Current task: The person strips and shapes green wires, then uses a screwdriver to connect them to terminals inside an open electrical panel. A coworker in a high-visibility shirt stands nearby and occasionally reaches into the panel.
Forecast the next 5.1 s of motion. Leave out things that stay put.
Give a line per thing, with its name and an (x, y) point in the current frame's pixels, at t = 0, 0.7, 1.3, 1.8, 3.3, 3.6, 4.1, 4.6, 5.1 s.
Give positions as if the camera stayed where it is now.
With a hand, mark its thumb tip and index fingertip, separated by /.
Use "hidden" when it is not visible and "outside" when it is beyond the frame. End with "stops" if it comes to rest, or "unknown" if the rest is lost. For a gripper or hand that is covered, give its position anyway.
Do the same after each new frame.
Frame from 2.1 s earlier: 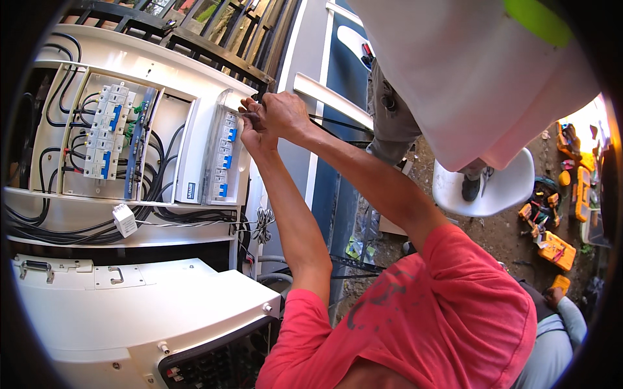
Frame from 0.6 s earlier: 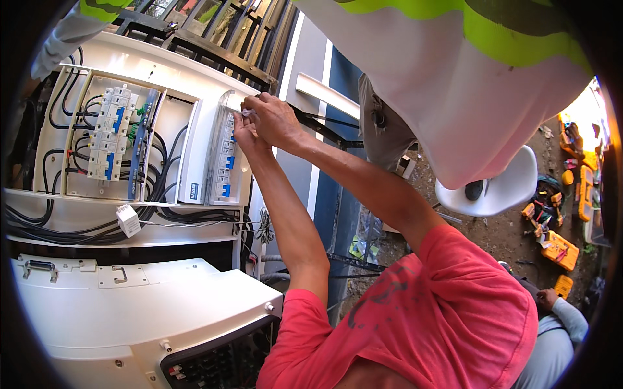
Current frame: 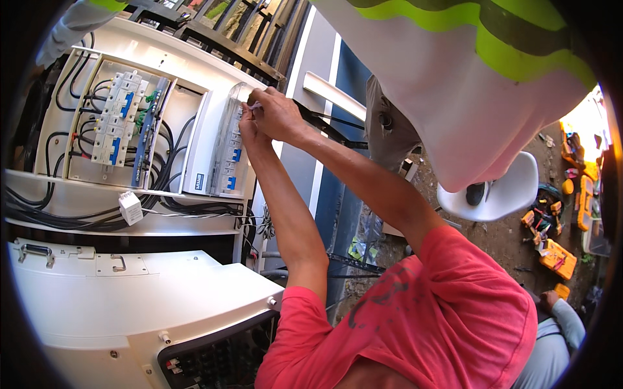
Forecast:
white breaker box cover with clear lid: (217, 144) (217, 144) (217, 144) (223, 143) (262, 138) (301, 174) (386, 251) (433, 242) (485, 247)
left hand: (242, 103)/(257, 91) (250, 105)/(257, 93) (250, 103)/(258, 91) (251, 162)/(261, 158) (270, 164)/(272, 155) (318, 188)/(311, 179) (393, 268)/(405, 266) (386, 279)/(391, 283) (291, 362)/(281, 367)
right hand: (251, 113)/(257, 104) (261, 107)/(266, 101) (262, 106)/(269, 104) (261, 110)/(259, 106) (276, 106)/(277, 88) (304, 139)/(302, 124) (411, 233)/(416, 219) (458, 238)/(466, 229) (506, 246)/(512, 238)

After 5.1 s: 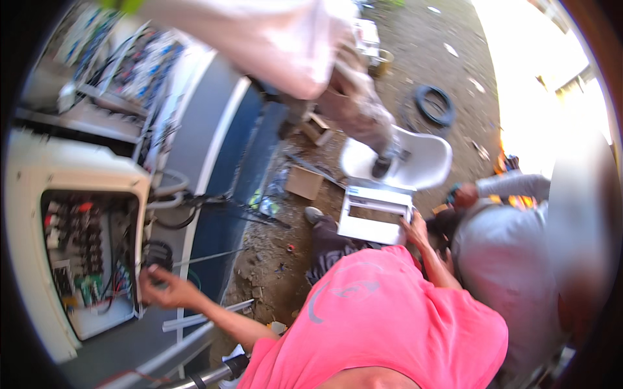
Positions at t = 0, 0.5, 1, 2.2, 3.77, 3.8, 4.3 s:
white breaker box cover with clear lid: (376, 213) (404, 216) (413, 202) (476, 168) stops
red-handled screwdriver: hidden hidden hidden (374, 206) (391, 221) (390, 220) (391, 215)
left hand: (151, 266)/(143, 270) (143, 247)/(125, 260) (149, 246)/(129, 262) (150, 252)/(130, 260) stops
right hand: (401, 219)/(410, 214) (423, 224)/(429, 223) (434, 219)/(437, 221) (370, 214)/(374, 212) (387, 227)/(392, 226) (388, 227)/(393, 226) (389, 221)/(393, 222)

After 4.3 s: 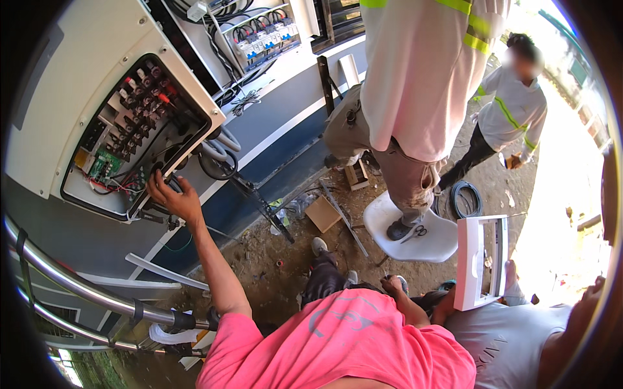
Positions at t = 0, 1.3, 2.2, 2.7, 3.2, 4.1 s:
red-handled screwdriver: (386, 275) hidden (266, 82) (263, 80) (264, 75) (291, 58)
right hand: (381, 280)/(384, 283) (373, 278)/(375, 274) (266, 75)/(263, 78) (264, 73)/(263, 76) (263, 71)/(261, 72) (294, 51)/(292, 54)

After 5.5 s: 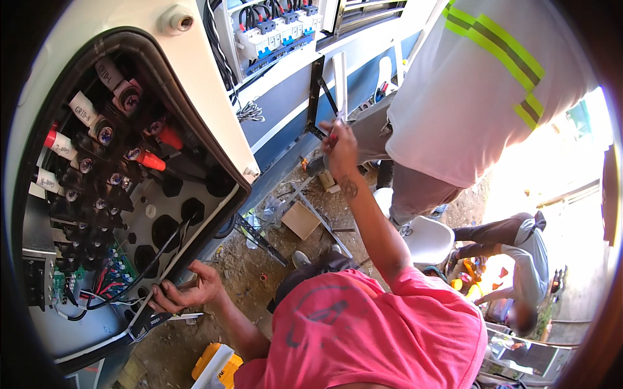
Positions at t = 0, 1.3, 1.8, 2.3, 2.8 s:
right hand: (337, 123)/(334, 123) (350, 256)/(350, 253) (327, 244)/(328, 240) (330, 249)/(330, 242) (332, 251)/(333, 247)

